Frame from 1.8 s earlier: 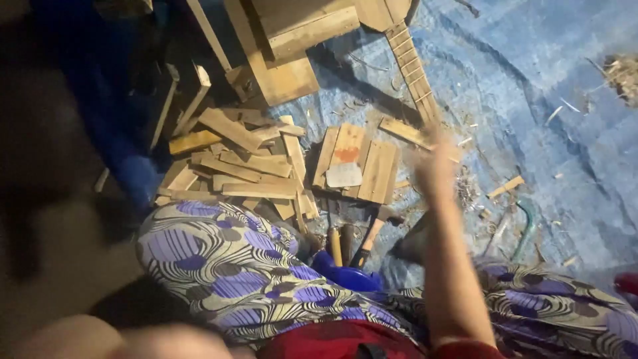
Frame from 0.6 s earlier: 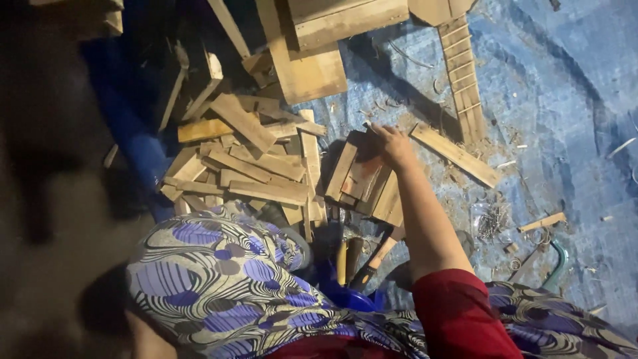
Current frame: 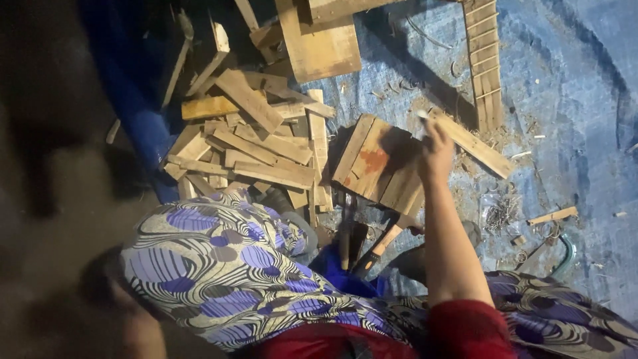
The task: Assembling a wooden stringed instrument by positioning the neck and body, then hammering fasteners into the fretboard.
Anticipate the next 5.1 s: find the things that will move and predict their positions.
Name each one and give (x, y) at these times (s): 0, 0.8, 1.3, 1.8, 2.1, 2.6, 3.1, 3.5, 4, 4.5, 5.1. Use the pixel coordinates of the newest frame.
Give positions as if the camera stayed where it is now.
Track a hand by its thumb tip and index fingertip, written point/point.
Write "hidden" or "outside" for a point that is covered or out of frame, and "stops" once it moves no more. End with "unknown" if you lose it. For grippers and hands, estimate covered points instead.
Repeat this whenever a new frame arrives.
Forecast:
gray sandpaper piece: (423, 115) (456, 211) (442, 218) stops
slatted wooden box with red stain: (383, 165) (392, 176) stops
clear plastic bag of nails: (500, 209) (500, 209) (500, 209) (500, 209) (504, 218) (471, 200) (453, 195) stops
left hand: (121, 246)/(130, 247) (361, 177)/(361, 178) (355, 180)/(354, 179) (361, 183)/(356, 181) (361, 183)/(357, 182) (359, 184)/(359, 182) (361, 184)/(360, 182) (359, 182)/(358, 180) (360, 183)/(356, 180) (384, 186)/(381, 184) (428, 205)/(436, 201)
right hand: (426, 148)/(429, 123) (430, 213)/(437, 212) (478, 225)/(480, 220) (498, 230)/(502, 224) (503, 231)/(506, 225) (472, 200)/(472, 191) (452, 192)/(452, 186) (489, 204)/(497, 200) (492, 202)/(492, 202) (504, 219)/(508, 215) (494, 237)/(493, 242)

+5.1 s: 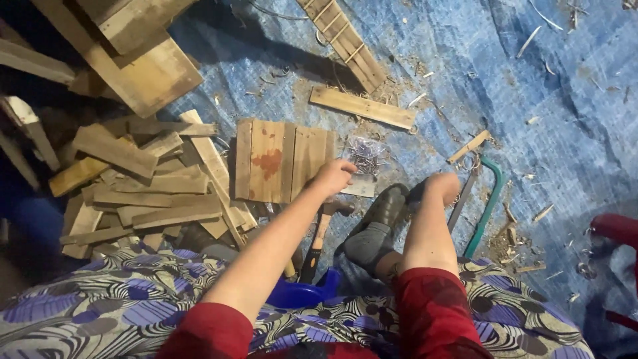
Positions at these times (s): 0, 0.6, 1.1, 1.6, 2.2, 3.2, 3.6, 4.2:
claw hammer with black grip: (318, 240) (318, 240) (318, 240) (318, 240) (318, 240) (318, 240) (318, 240) (341, 239)
left hand: (345, 177)/(355, 169) (292, 191)/(253, 154) (296, 198)/(258, 159) (294, 196)/(257, 152) (310, 140)/(313, 141) (261, 138)/(254, 133) (258, 146)/(254, 145) (262, 146)/(260, 144)
right hand: (440, 176)/(441, 181) (380, 167)/(381, 164) (378, 162)/(381, 143) (381, 156)/(382, 152) (324, 145)/(329, 132) (344, 179)/(352, 171) (339, 222)/(343, 220) (335, 227)/(350, 229)

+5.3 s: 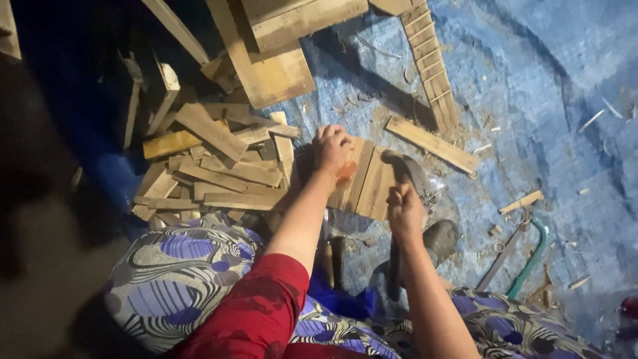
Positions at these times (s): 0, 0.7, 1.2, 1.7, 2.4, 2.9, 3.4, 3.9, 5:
claw hammer with black grip: (401, 212) (371, 176) (377, 184) (374, 182) (370, 176) (365, 183) (364, 180) (356, 181) (447, 244)
left hand: (351, 144)/(348, 142) (351, 139)/(346, 147) (350, 139)/(345, 134) (353, 181)/(345, 165) (358, 178)/(350, 156) (351, 170)/(354, 153) (349, 170)/(342, 159) (347, 177)/(349, 163) (326, 176)/(314, 176)
right hand: (393, 190)/(396, 199) (363, 159)/(369, 162) (370, 159)/(376, 160) (367, 156)/(373, 153) (374, 150)/(376, 146) (367, 158)/(359, 142) (359, 157)/(368, 157) (350, 158)/(364, 159) (468, 218)/(474, 219)

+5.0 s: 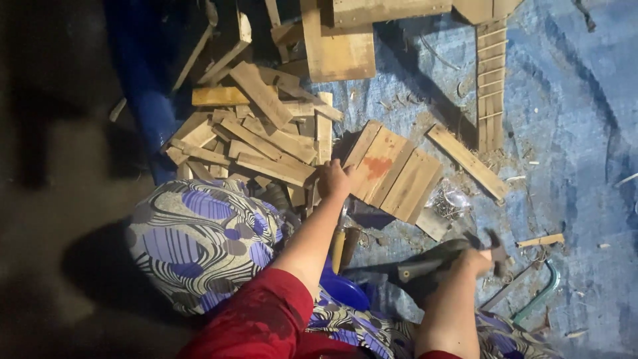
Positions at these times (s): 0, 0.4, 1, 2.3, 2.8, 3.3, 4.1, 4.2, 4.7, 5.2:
slatted wooden box with red stain: (391, 173) (391, 178) (411, 135) (398, 110) stops
wooden stringed instrument with octagonal body: (491, 30) (491, 30) (491, 30) (491, 30) (503, 22) (507, 22) (382, 135) (375, 138) (373, 131) (369, 127)
left hand: (352, 166)/(340, 163) (347, 167)/(335, 179) (382, 127)/(374, 99) (309, 243)/(318, 231) (307, 245)/(318, 230) (303, 259)/(321, 221) (316, 147)/(289, 132) (305, 158)/(282, 143) (297, 146)/(279, 135) (297, 121)/(280, 114)
right hand: (476, 246)/(481, 249) (481, 220)/(488, 221) (442, 167)/(456, 176) (468, 171)/(487, 149) (462, 85)/(515, 56) (484, 89)/(516, 62) (406, 161)/(398, 123) (397, 159)/(386, 122) (392, 149)/(383, 105) (415, 241)/(412, 238)

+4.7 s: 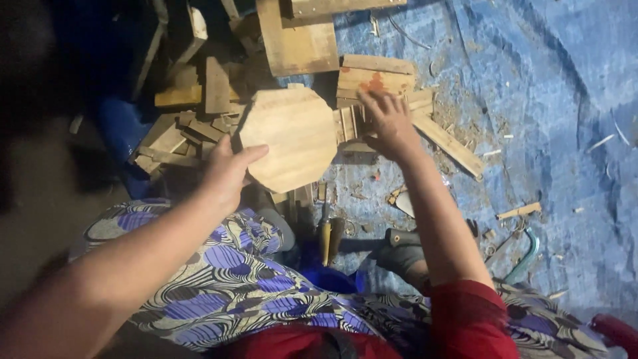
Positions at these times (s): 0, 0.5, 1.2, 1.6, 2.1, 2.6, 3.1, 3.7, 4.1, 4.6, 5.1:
gray sandpaper piece: (405, 203) (405, 203) (403, 203) (409, 149) (294, 150) (306, 153) (338, 149) (321, 133) (315, 105) (306, 119) hidden
wooden stringed instrument with octagonal body: (339, 127) (337, 122) (331, 117) (348, 120) (362, 121) (366, 123) (362, 124) (364, 122) (371, 123) (360, 119) (344, 116)
left hand: (268, 147)/(250, 136) (264, 121)/(247, 114) (260, 115)/(246, 114) (281, 112)/(260, 114) (293, 122)/(287, 128) (294, 124)/(287, 128) (294, 124)/(280, 127) (289, 118)/(290, 132) (303, 155)/(293, 140) (285, 133)/(286, 131) (286, 107)/(267, 113)
right hand: (372, 137)/(358, 92) (406, 226)/(404, 223) (412, 196)/(411, 192) (406, 153)/(417, 149) (301, 162)/(294, 151) (322, 171)/(304, 153) (346, 166)/(331, 150) (334, 155)/(319, 136) (322, 133)/(313, 114) (312, 145)/(307, 122) (336, 186)/(323, 185)

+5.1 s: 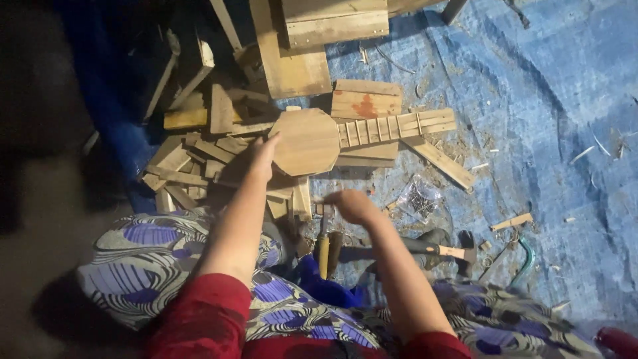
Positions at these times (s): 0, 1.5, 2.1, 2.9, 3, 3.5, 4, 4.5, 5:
wooden stringed instrument with octagonal body: (340, 136) (335, 145) (340, 149) (331, 151) stops
left hand: (286, 130)/(268, 136) (271, 131)/(273, 136) (275, 137)/(278, 142) (274, 141)/(275, 146) (275, 140)/(269, 149) (320, 206)/(325, 190) (296, 259)/(308, 224) (288, 258)/(298, 224) (281, 228)/(286, 203)
right hand: (336, 202)/(323, 202) (368, 188)/(365, 196) (389, 175)/(400, 163) (454, 218)/(458, 215) (452, 218)/(455, 213) (437, 217)/(434, 210) (431, 215)/(437, 213) (424, 215)/(430, 213) (428, 204)/(431, 204)

